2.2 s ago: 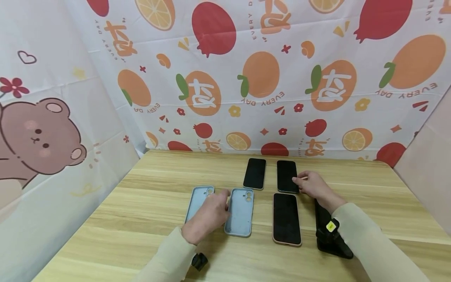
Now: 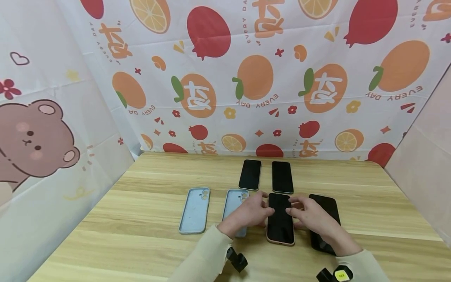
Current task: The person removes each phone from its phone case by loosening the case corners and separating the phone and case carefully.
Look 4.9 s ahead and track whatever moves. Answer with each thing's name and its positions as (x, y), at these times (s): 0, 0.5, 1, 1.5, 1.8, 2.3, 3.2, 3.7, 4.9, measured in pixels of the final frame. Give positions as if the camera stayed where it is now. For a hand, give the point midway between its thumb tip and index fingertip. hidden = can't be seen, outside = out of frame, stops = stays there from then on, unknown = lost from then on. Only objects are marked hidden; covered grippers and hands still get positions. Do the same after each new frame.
black phone with dark blue edge: (280, 219) (281, 215) (279, 210) (283, 216) (285, 218) (283, 218) (276, 208) (274, 200) (281, 195)
pink phone case: (280, 219) (281, 216) (279, 211) (283, 217) (285, 219) (283, 219) (276, 209) (274, 201) (282, 196)
left hand: (260, 204) (265, 204) (264, 195) (270, 201) (272, 204) (270, 202) (260, 194) (257, 188) (264, 190)
right hand: (276, 206) (277, 202) (285, 190) (284, 192) (285, 191) (287, 190) (275, 202) (272, 213) (265, 206)

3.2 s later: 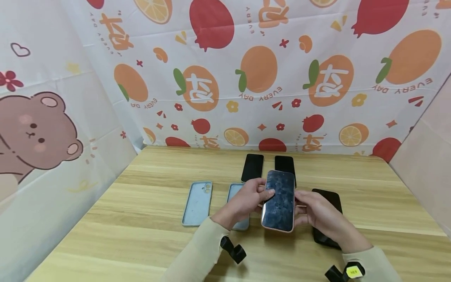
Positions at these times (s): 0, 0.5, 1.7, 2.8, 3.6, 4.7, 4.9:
black phone with dark blue edge: (278, 201) (277, 194) (284, 188) (276, 185) (270, 183) (275, 188) (278, 188)
pink phone case: (278, 202) (277, 194) (285, 189) (276, 186) (270, 184) (274, 188) (275, 188)
left hand: (263, 188) (259, 181) (267, 183) (257, 180) (253, 179) (257, 184) (258, 184)
right hand: (278, 196) (274, 206) (268, 199) (270, 198) (274, 204) (274, 198) (276, 198)

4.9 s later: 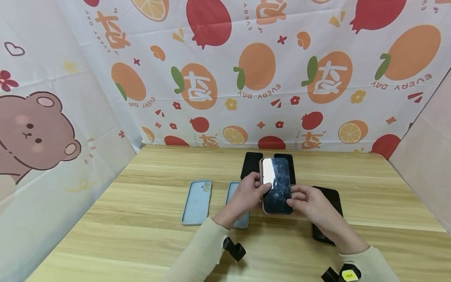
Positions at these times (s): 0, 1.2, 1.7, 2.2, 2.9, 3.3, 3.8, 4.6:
black phone with dark blue edge: (277, 186) (286, 186) (303, 183) (311, 176) (317, 169) (314, 168) (312, 167) (311, 169)
pink phone case: (274, 186) (281, 188) (274, 190) (272, 199) (272, 206) (271, 208) (273, 208) (273, 204)
left hand: (257, 182) (260, 184) (254, 185) (253, 192) (256, 199) (253, 198) stops
right hand: (275, 196) (286, 194) (303, 189) (311, 182) (317, 173) stops

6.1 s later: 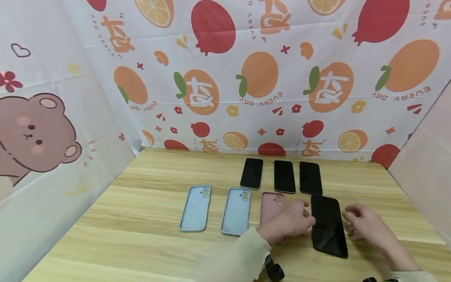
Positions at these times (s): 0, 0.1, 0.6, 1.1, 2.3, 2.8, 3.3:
large black phone: (329, 226) (329, 226) (327, 226) (326, 227) (319, 229) stops
black phone case: (329, 226) (329, 226) (327, 226) (326, 228) (319, 230) stops
left hand: (302, 213) (303, 215) (306, 215) (312, 222) (306, 215) (302, 214) (301, 215)
right hand: (334, 211) (331, 213) (328, 216) (324, 216) (323, 204) (327, 204) (327, 202)

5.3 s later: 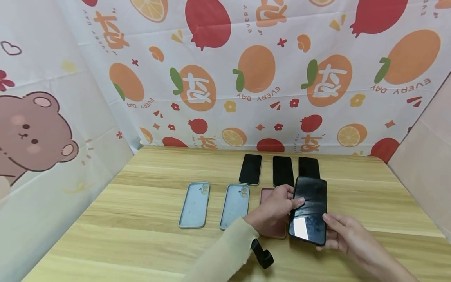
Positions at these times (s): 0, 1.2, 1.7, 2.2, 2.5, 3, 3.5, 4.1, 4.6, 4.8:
large black phone: (309, 211) (308, 208) (309, 206) (309, 207) (311, 207) (312, 207) (313, 212) (316, 216) (322, 215) (327, 212)
left hand: (291, 198) (290, 194) (290, 193) (291, 196) (293, 198) (289, 196) (294, 201) (294, 207) stops
right hand: (306, 217) (311, 221) (313, 219) (311, 221) (315, 214) (316, 222) (317, 224) (318, 227) (323, 225) (329, 222)

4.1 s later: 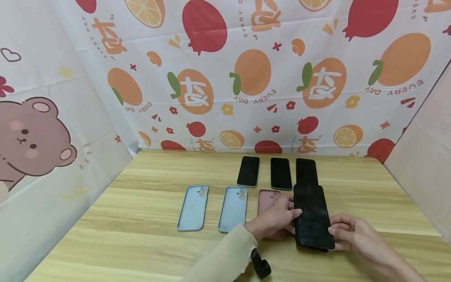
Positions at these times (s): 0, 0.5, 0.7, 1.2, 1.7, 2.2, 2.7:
large black phone: (314, 217) (320, 216) (325, 213) (335, 203) (342, 195) (341, 187) (340, 183)
left hand: (292, 208) (290, 208) (290, 209) (290, 212) (286, 209) (285, 209) (278, 208)
right hand: (315, 228) (321, 226) (326, 223) (338, 214) (345, 205) (346, 194) (343, 190)

